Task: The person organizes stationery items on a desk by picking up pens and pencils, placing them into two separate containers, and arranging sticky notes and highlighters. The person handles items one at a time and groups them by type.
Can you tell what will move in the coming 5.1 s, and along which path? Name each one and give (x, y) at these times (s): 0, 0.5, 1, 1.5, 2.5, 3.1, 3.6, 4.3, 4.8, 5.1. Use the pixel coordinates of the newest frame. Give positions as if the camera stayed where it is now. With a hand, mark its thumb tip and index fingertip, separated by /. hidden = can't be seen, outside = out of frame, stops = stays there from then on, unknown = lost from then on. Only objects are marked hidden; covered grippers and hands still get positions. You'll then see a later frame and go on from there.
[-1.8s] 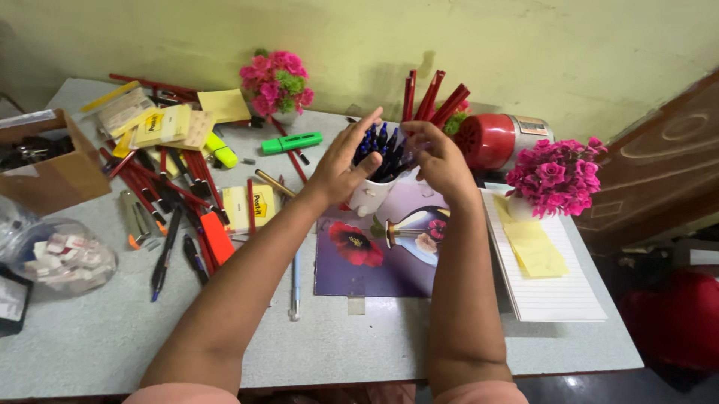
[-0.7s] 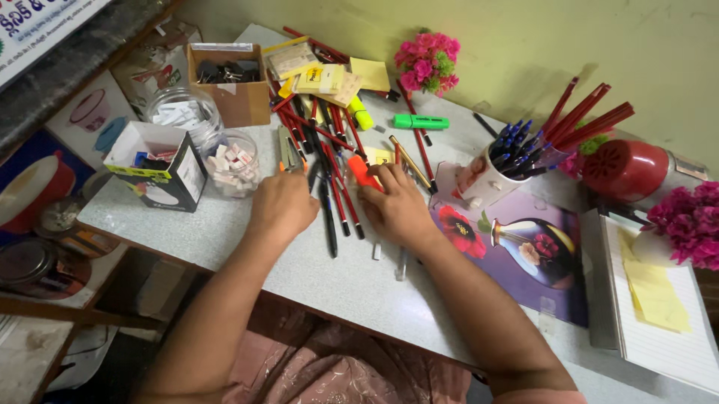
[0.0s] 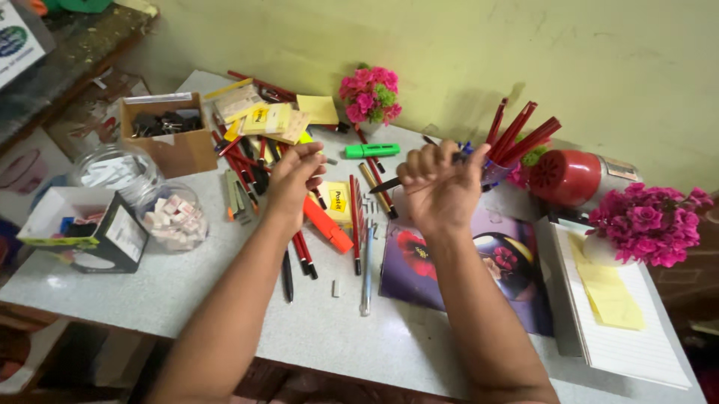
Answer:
black pen with blue clicker: (416, 174) (441, 163) (508, 159) (481, 177) hidden hidden hidden hidden hidden hidden
black pen with blue clicker: (286, 267) (286, 267) (286, 267) (286, 267) (279, 260) (326, 141) (365, 168) (439, 156) (480, 166) (480, 172)
left hand: (319, 155)/(321, 146) (313, 161)/(318, 154) (318, 164)/(323, 156) (315, 166)/(321, 157) (266, 134)/(270, 124) (316, 165)/(326, 149) (353, 193)/(352, 173) (335, 186)/(340, 162) (345, 195)/(349, 168) (346, 197)/(351, 169)
right hand: (481, 147)/(444, 168) (512, 140)/(471, 148) (531, 136)/(539, 131) (498, 161)/(502, 158) (309, 256)/(273, 253) (354, 171)/(367, 154) (414, 144)/(402, 151) (491, 125)/(465, 130) (496, 153)/(502, 140) (506, 151)/(511, 143)

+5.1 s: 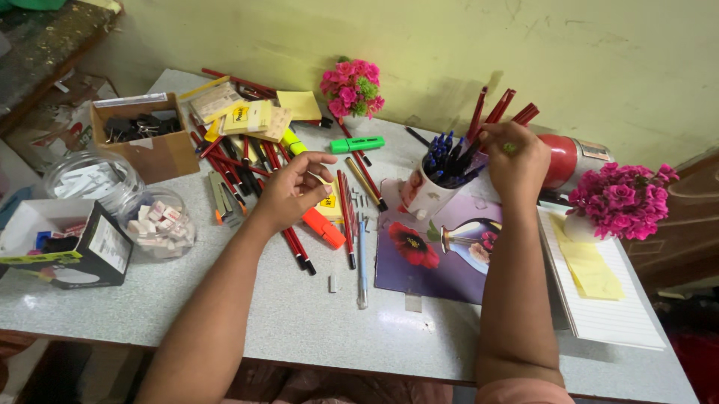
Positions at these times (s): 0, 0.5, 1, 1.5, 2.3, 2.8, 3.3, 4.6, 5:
black pen with blue clicker: hidden hidden hidden (282, 173) (331, 173) (378, 173) (507, 125) (460, 167) hidden
orange highlighter: (322, 227) (322, 227) (283, 199) (342, 222) (347, 215) stops
left hand: (331, 191)/(334, 163) (297, 159)/(295, 139) (244, 147)/(245, 129) (254, 174)/(266, 159) (336, 189)/(333, 183) (300, 157)/(307, 153) (302, 160)/(309, 156) (304, 166)/(310, 161) (271, 166)/(276, 147)
right hand: (485, 136)/(490, 128) (476, 126)/(476, 119) (266, 240)/(246, 211) (318, 203)/(314, 187) (363, 150)/(344, 160) (417, 133)/(399, 165) (540, 112)/(533, 102) (472, 148)/(470, 141) (473, 127)/(466, 116)

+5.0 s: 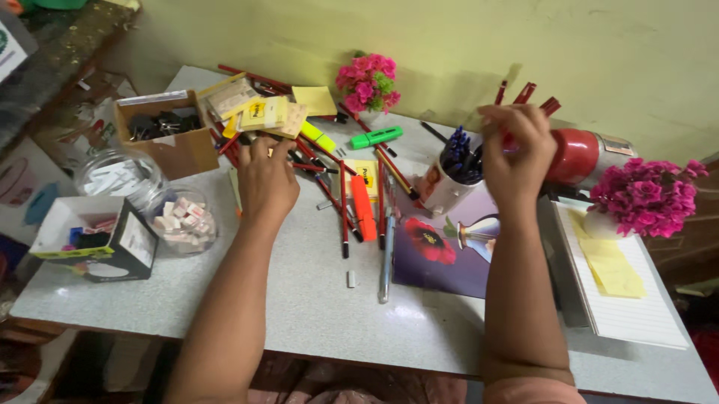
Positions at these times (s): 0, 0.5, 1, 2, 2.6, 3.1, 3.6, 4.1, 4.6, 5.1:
black pen with blue clicker: hidden hidden hidden (378, 164) (540, 125) (481, 154) (468, 165) hidden hidden hidden
grey and orange stapler: (239, 193) (239, 193) (239, 193) (239, 193) (239, 193) (239, 193) (239, 193) (248, 204) (257, 214) (259, 218)
left hand: (288, 164)/(293, 145) (288, 184)/(297, 167) (278, 161)/(283, 150) (316, 162)/(318, 156) (319, 158)/(322, 157) (325, 166)/(326, 164) (326, 168)/(327, 163) (289, 173)/(256, 134) (306, 177)/(301, 166) (248, 152)/(236, 140)
right hand: (493, 125)/(486, 114) (311, 172)/(299, 162) (318, 167)/(324, 160) (421, 122)/(403, 148) (569, 110)/(572, 103) (487, 141)/(503, 134) (480, 150)/(493, 147) (366, 175)/(363, 167) (269, 139)/(245, 125) (257, 150)/(243, 137)

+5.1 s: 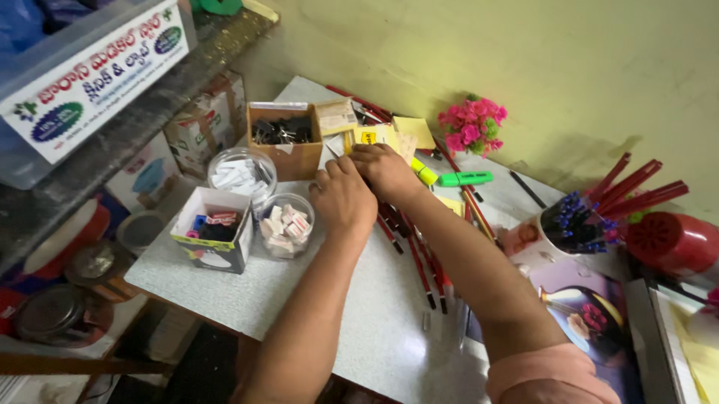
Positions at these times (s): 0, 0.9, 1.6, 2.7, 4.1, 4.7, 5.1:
black pen with blue clicker: hidden (515, 222) (658, 218) (586, 238) hidden hidden hidden
black pen with blue clicker: hidden (400, 239) (400, 239) (400, 239) (461, 198) (507, 219) (544, 212)
stack of yellow Post-it pads: (374, 138) (399, 177) stops
grey and orange stapler: (371, 252) (434, 281) stops
left hand: (353, 179)/(344, 165) (357, 196)/(345, 178) (358, 199)/(351, 184) (372, 206)/(369, 186) (411, 187)/(419, 177) (412, 204)/(422, 188) (414, 205)/(424, 188)
right hand: (357, 177)/(347, 162) (579, 194)/(557, 219) (692, 205)/(692, 193) (584, 226)/(594, 221) (463, 225)/(476, 181) (570, 200)/(523, 235) (607, 203)/(571, 190)

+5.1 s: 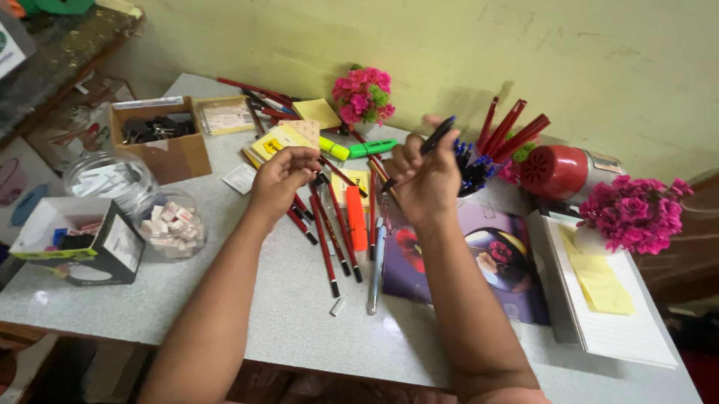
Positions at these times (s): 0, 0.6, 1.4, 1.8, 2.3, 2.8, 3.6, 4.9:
black pen with blue clicker: (419, 153) (444, 160) (389, 161) (381, 164) (355, 152) (474, 128) hidden hidden
stack of yellow Post-it pads: (279, 145) (279, 145) (279, 145) (279, 145) (279, 145) (279, 145) (279, 145) (306, 138)
left hand: (309, 172)/(316, 154) (318, 176)/(323, 157) (364, 195)/(364, 188) (349, 189)/(343, 178) (329, 176)/(321, 159) (330, 173)/(320, 170) (278, 148)/(276, 148) (304, 165)/(298, 118)
right hand: (464, 132)/(428, 125) (496, 130)/(457, 170) (427, 139)/(403, 138) (420, 142)/(413, 141) (399, 140)/(391, 123) (496, 129)/(497, 116) (492, 163)/(493, 151) (331, 215)/(329, 191)

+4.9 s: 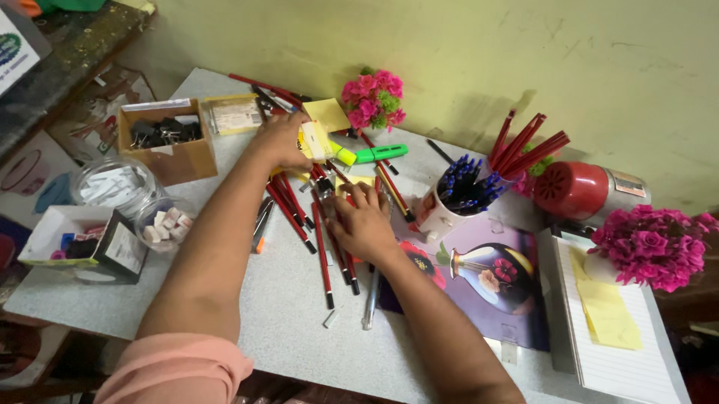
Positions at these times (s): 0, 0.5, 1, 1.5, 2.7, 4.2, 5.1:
white printed mug of pens: (443, 212) (443, 212) (443, 212) (456, 202) (443, 171) stops
stack of yellow Post-it pads: (311, 140) (331, 129) (526, 238) (513, 296) (504, 291) stops
left hand: (308, 168)/(305, 119) (338, 156)/(319, 98) (418, 234)/(405, 147) (465, 211)/(446, 159) (364, 175)/(365, 164) (365, 201)/(363, 195) (417, 221)/(415, 177)
right hand: (331, 225)/(331, 199) (351, 188)/(359, 166) (533, 259)/(578, 228) (514, 260)/(535, 226) (405, 212)/(410, 209) (484, 143)/(586, 125) (574, 135)/(603, 120)

